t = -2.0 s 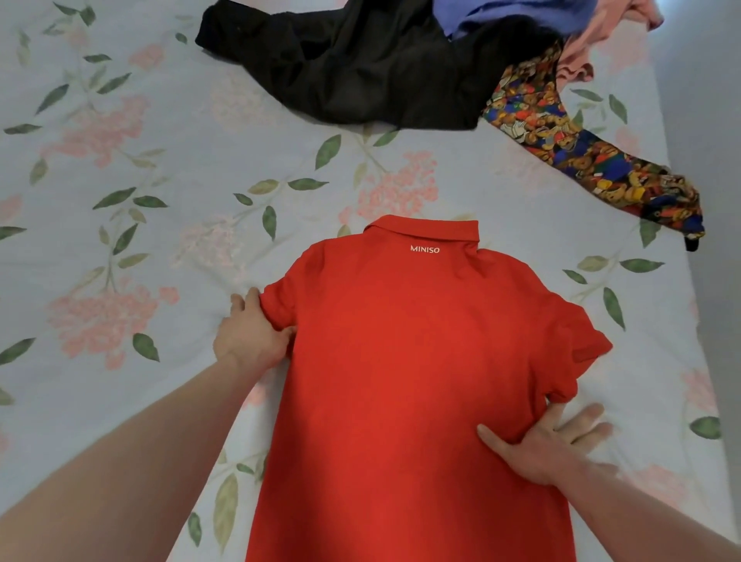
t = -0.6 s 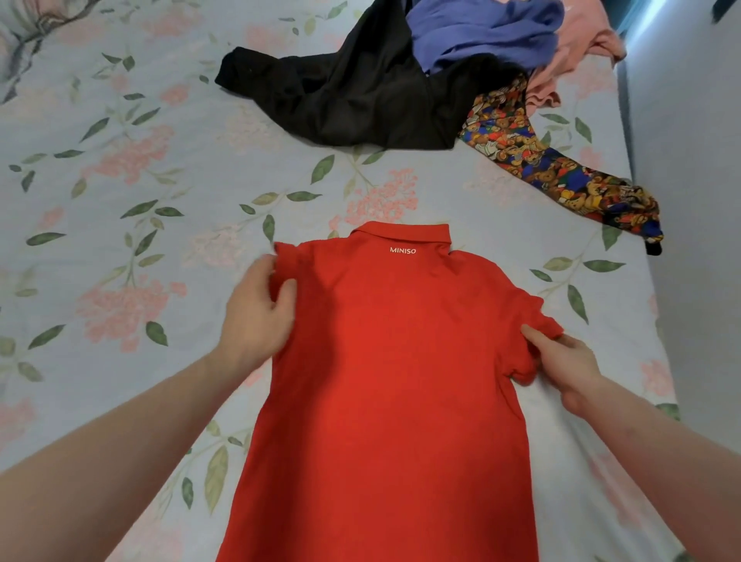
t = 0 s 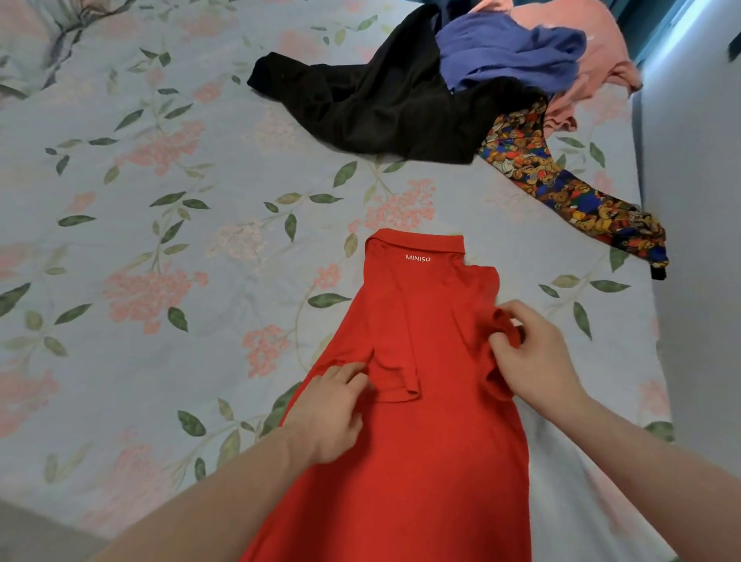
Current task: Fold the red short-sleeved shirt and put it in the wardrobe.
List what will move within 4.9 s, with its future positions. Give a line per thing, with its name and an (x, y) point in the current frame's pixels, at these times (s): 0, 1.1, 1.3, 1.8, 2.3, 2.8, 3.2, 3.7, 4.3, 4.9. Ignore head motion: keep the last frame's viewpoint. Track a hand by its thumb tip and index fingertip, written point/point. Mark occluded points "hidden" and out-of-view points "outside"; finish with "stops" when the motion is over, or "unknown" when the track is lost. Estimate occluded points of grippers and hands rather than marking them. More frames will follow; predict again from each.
red short-sleeved polo shirt: (423, 400) (397, 394) (397, 389) (398, 398) (382, 470) (383, 503) (386, 505) (385, 497) (387, 503) (389, 509)
left hand: (356, 417)/(371, 387) (348, 336)/(323, 336) (359, 279)/(336, 278) (386, 273)/(379, 265) (330, 381)/(338, 378) (306, 550)/(328, 499) (362, 531)/(360, 448) (326, 483)/(348, 470) (265, 536)/(252, 496) (244, 547)/(246, 556)
right hand: (499, 337)/(488, 331) (414, 372)/(461, 341) (427, 333)/(460, 306) (435, 278)/(436, 272) (455, 411)/(429, 387) (448, 557)/(415, 508) (405, 528)/(418, 446) (437, 494)/(425, 463) outside/(509, 519) outside

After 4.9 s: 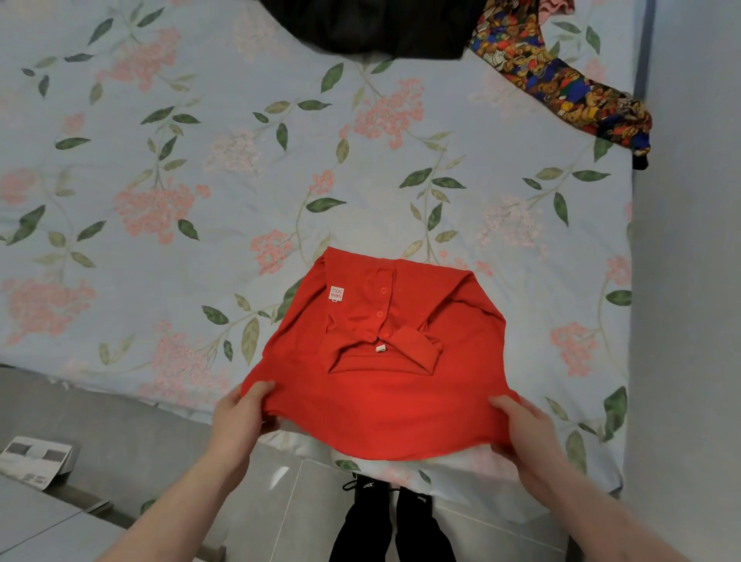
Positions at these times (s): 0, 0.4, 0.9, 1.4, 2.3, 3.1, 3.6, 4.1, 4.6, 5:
red short-sleeved polo shirt: (384, 357) (391, 306) (389, 295) (387, 298) (383, 297) (317, 281) (324, 289) (327, 290) (326, 296) (331, 327)
left hand: (272, 387)/(273, 394) (277, 263)/(275, 264) (384, 311)/(375, 267) (416, 325)/(403, 272) (411, 318)/(419, 286) (264, 269)/(277, 261) (308, 284)/(277, 268) (300, 262)/(300, 269) (311, 271)/(307, 279) (299, 307)/(286, 291)
right hand: (490, 400)/(487, 400) (505, 283)/(496, 283) (454, 305)/(484, 281) (447, 283)/(491, 286) (463, 292)/(462, 293) (301, 259)/(297, 249) (333, 294)/(369, 255) (324, 291)/(382, 270) (334, 293)/(357, 283) (348, 315)/(369, 281)

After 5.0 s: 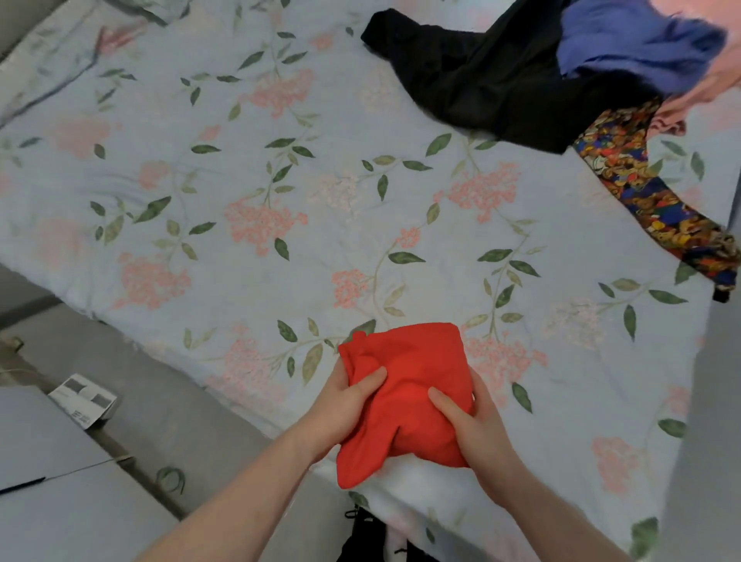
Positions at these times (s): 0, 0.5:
red short-sleeved polo shirt: (408, 392) outside
left hand: (386, 368)/(371, 344) outside/(196, 516)
right hand: (428, 388)/(447, 358) outside/(530, 464)

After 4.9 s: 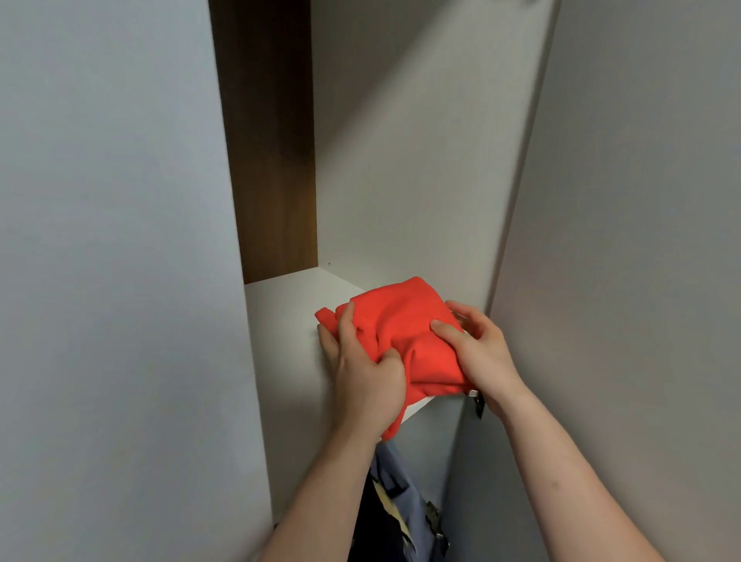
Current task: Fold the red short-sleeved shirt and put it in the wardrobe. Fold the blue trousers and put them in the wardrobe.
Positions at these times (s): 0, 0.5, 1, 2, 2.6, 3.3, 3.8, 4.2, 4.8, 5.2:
red short-sleeved polo shirt: (403, 338) (388, 343) (368, 338) (309, 276) (305, 277) (313, 284) (313, 284) (313, 284) hidden hidden
left hand: (388, 348)/(354, 296) (394, 377)/(382, 344) (374, 385)/(374, 351) (355, 396)/(340, 395) (371, 395)/(360, 379) (390, 402)/(378, 382) (416, 431)/(403, 383) outside/(500, 513) unknown
right hand: (432, 324)/(441, 305) (430, 337)/(426, 316) (401, 339)/(398, 324) (323, 296)/(311, 278) (325, 314)/(332, 274) (406, 359)/(403, 341) (487, 476)/(484, 427) outside unknown

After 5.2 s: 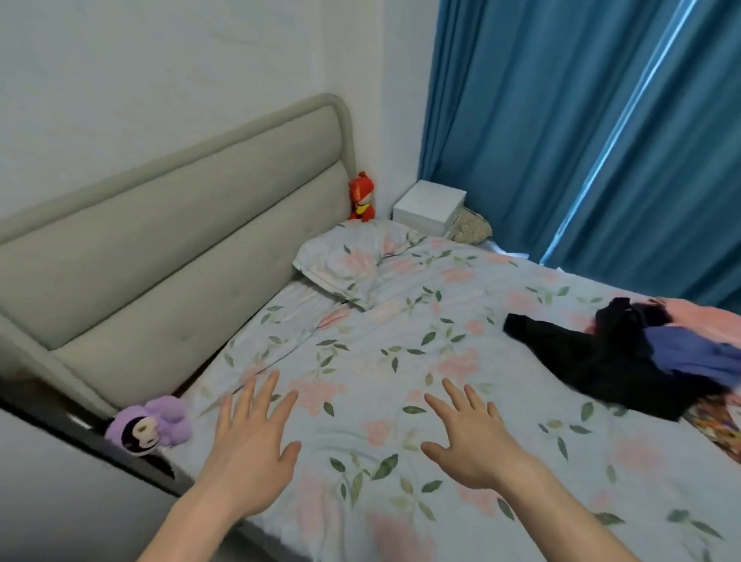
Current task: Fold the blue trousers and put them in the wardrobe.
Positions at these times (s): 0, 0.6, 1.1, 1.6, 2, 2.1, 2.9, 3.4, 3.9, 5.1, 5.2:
left hand: (298, 431)/(294, 381) (529, 513)/(539, 459) outside outside outside outside outside outside outside outside outside
right hand: (422, 437)/(428, 386) outside outside unknown

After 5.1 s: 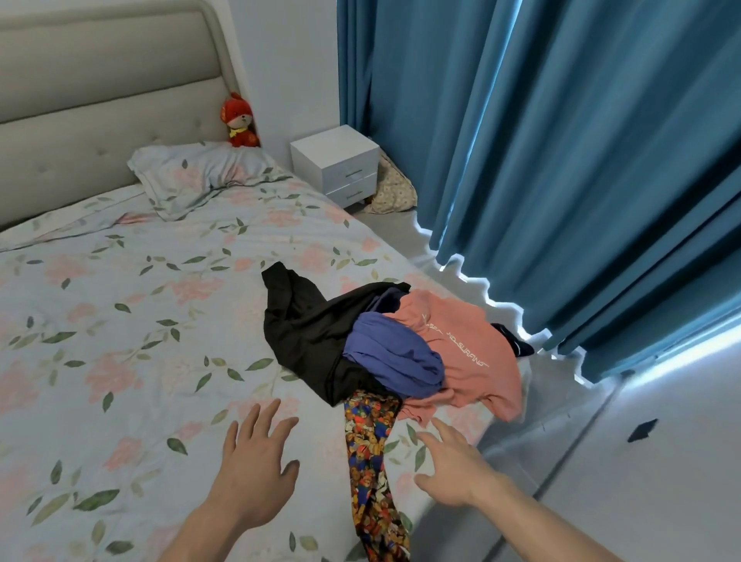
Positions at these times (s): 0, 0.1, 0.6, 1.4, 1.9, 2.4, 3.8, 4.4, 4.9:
blue trousers: (394, 353) (394, 353) (394, 353) (393, 354) (394, 329) (381, 318) (147, 548) outside (83, 547)
left hand: (296, 448)/(296, 407) (313, 433)/(310, 394) (346, 430)/(342, 393) (382, 368)/(372, 353) (374, 368)/(363, 353) (347, 381)/(343, 349) outside outside outside
right hand: (416, 474)/(417, 426) (431, 463)/(431, 417) (453, 431)/(448, 393) (433, 374)/(424, 369) (422, 324)/(417, 322) (409, 263)/(408, 260) (191, 496)/(191, 519) (99, 543)/(76, 541) (161, 518)/(146, 529)

